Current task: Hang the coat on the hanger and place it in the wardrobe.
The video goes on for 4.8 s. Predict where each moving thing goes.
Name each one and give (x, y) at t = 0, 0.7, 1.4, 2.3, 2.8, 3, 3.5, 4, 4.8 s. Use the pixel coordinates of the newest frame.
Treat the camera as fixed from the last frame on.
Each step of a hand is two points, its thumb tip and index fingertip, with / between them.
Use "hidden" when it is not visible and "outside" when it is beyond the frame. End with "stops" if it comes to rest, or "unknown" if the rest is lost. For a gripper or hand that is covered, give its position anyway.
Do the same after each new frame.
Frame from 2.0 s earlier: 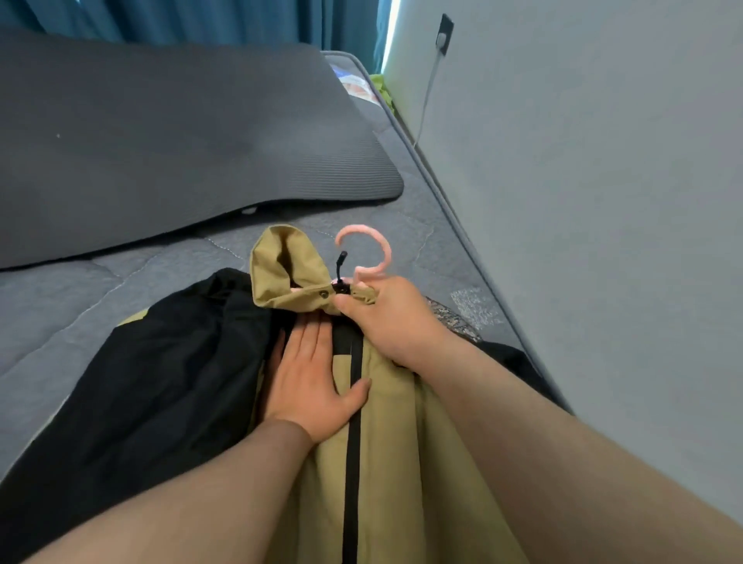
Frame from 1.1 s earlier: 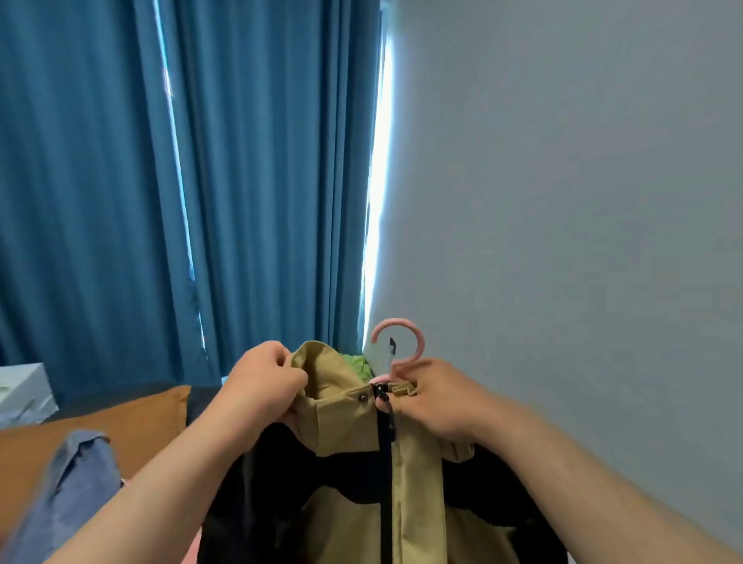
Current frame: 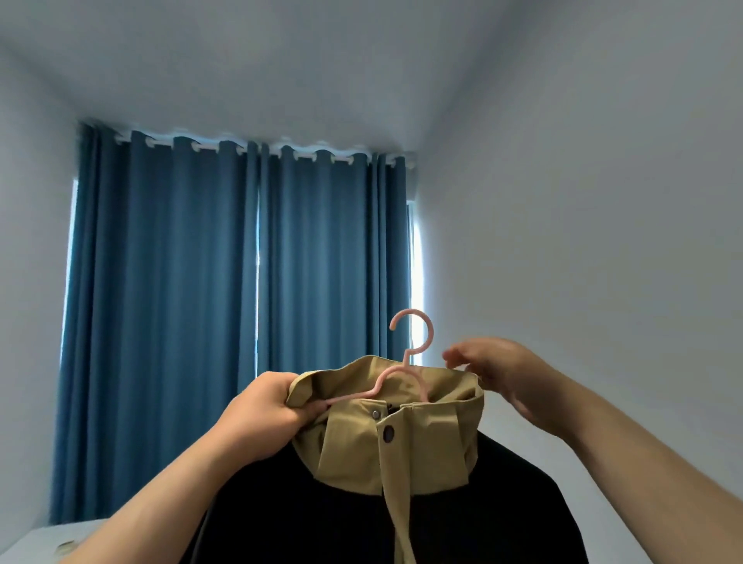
khaki and black coat: (389, 506) (400, 504) (410, 482) (369, 475) (295, 500) (274, 509) outside hidden hidden
pink plastic hanger: (405, 365) (418, 341) (457, 328) (387, 325) (315, 344) (292, 346) (276, 380) hidden hidden
left hand: (327, 404)/(323, 409) (337, 352)/(325, 373) (268, 370)/(244, 403) (314, 356)/(291, 370) (241, 374)/(238, 398) (207, 377)/(207, 392) (187, 440)/(154, 461) unknown
right hand: (449, 355)/(440, 371) (421, 315)/(422, 318) (462, 302)/(458, 310) (432, 353)/(437, 394) (344, 363)/(355, 399) (356, 381)/(375, 417) (346, 447)/(352, 462) outside unknown

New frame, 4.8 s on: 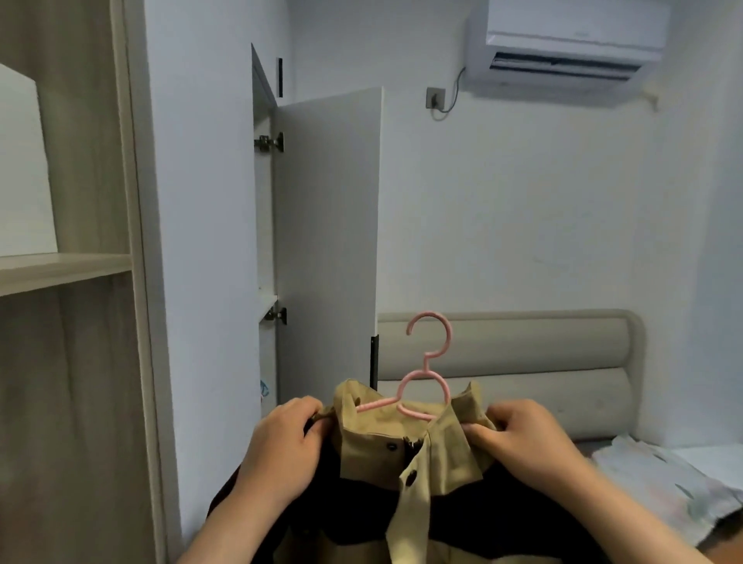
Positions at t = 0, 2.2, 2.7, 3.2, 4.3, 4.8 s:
khaki and black coat: (406, 506) hidden (324, 424) (333, 413) (287, 390) (283, 391)
pink plastic hanger: (425, 371) hidden (325, 382) (335, 383) (288, 368) (285, 368)
pink plastic hanger: hidden (231, 382) (231, 382) (237, 388) (187, 396) (174, 403)
blue plastic hanger: hidden (242, 376) (242, 376) (242, 376) (222, 382) (210, 387)

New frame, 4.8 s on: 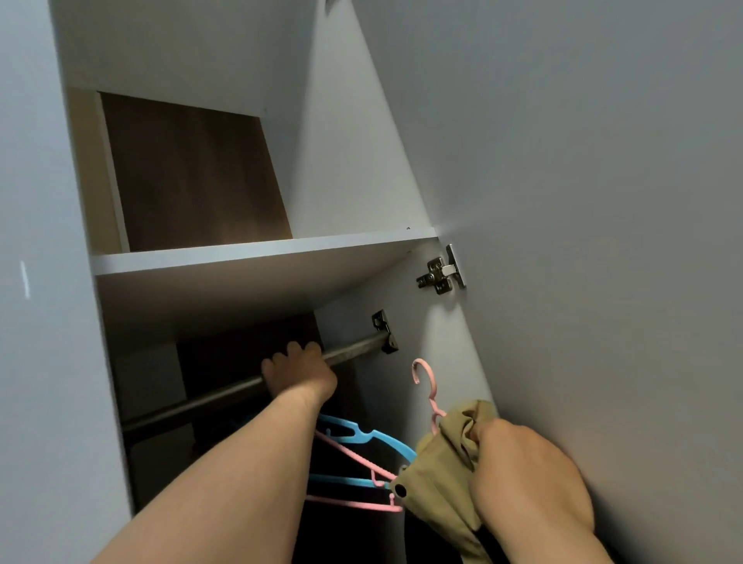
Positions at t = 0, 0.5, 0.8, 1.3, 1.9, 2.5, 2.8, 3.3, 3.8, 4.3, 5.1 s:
khaki and black coat: (447, 494) (443, 520) (450, 513) (421, 458) (398, 435) (401, 447) (404, 463) outside stops
pink plastic hanger: (437, 410) (418, 408) (430, 400) (411, 361) (371, 340) (369, 367) (373, 371) stops
pink plastic hanger: (342, 463) (323, 490) (314, 517) (326, 495) (325, 482) (344, 454) (341, 461) (333, 462) (344, 477) (284, 428) (284, 428)
blue plastic hanger: (354, 442) (331, 466) (327, 479) (342, 468) (344, 453) (357, 415) (356, 422) (351, 433) (352, 455) (301, 425) (301, 425)
left hand: (317, 370)/(312, 357) (311, 373)/(314, 361) (311, 374)/(314, 364) (311, 365)/(314, 361) (309, 362)/(314, 355) (321, 346)/(313, 356) (323, 346)/(312, 356) (324, 353)/(315, 361) (344, 370)/(327, 357) (361, 550)/(342, 467) (464, 536)/(446, 427)
right hand: (482, 433)/(470, 439) (489, 455)/(466, 435) (499, 468)/(466, 433) (450, 418)/(441, 397) (413, 378)/(399, 371) (409, 384)/(401, 394) (421, 406)/(412, 410) (440, 365)/(428, 378) (433, 382)/(427, 368) (477, 535)/(456, 459) (518, 533)/(510, 450)

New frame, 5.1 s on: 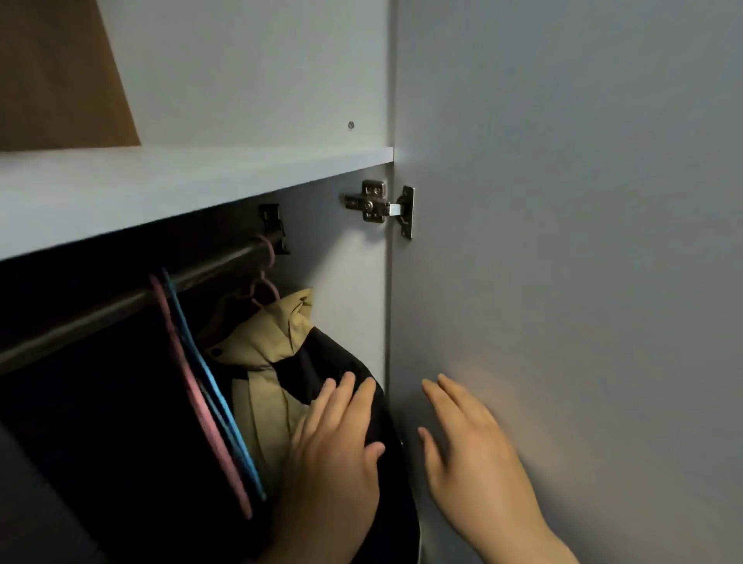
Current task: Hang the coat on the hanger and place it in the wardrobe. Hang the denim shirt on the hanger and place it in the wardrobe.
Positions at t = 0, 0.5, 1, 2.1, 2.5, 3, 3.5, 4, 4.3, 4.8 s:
left hand: (381, 461)/(376, 379) outside/(558, 514) unknown
right hand: (420, 455)/(422, 396) outside unknown

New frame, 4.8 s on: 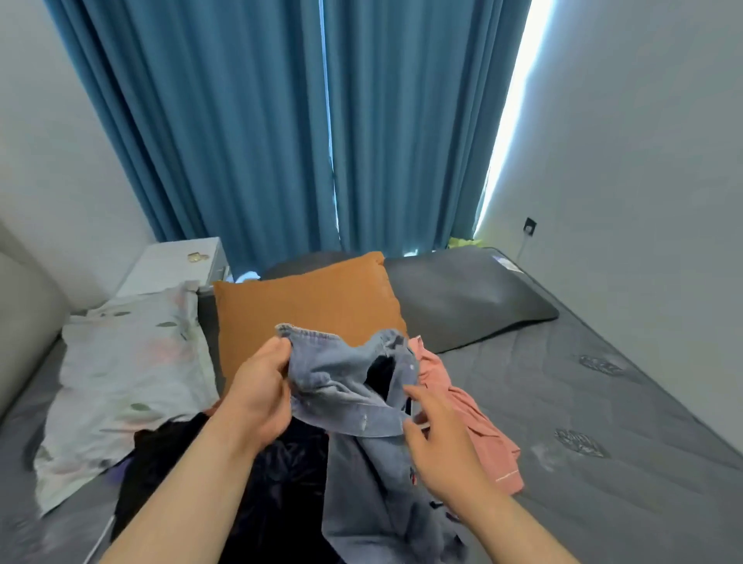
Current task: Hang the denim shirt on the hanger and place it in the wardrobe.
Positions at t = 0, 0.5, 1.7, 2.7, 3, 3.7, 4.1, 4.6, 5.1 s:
blue denim shirt: (360, 436) (136, 462) hidden hidden hidden hidden hidden hidden hidden
left hand: (297, 342)/(319, 344) outside unknown
right hand: (405, 419)/(398, 384) (297, 484)/(281, 434) unknown

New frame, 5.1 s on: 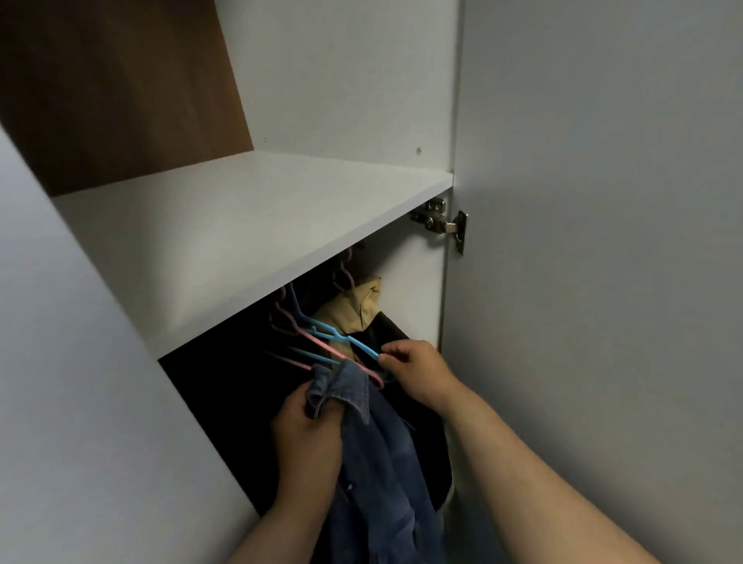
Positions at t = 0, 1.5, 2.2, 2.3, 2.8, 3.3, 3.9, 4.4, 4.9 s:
blue plastic hanger: (325, 337) (343, 319) (370, 360) (374, 371) (369, 509) hidden hidden hidden hidden
blue denim shirt: (377, 471) (385, 456) (407, 503) (414, 523) outside hidden hidden hidden hidden
left hand: (341, 396)/(344, 384) (356, 385)/(360, 382) (389, 405)/(392, 410) (395, 415)/(399, 417) (424, 560)/(432, 560) unknown
right hand: (377, 356)/(375, 354) (406, 339)/(399, 348) (447, 448)/(424, 428) (454, 472)/(432, 442) outside unknown

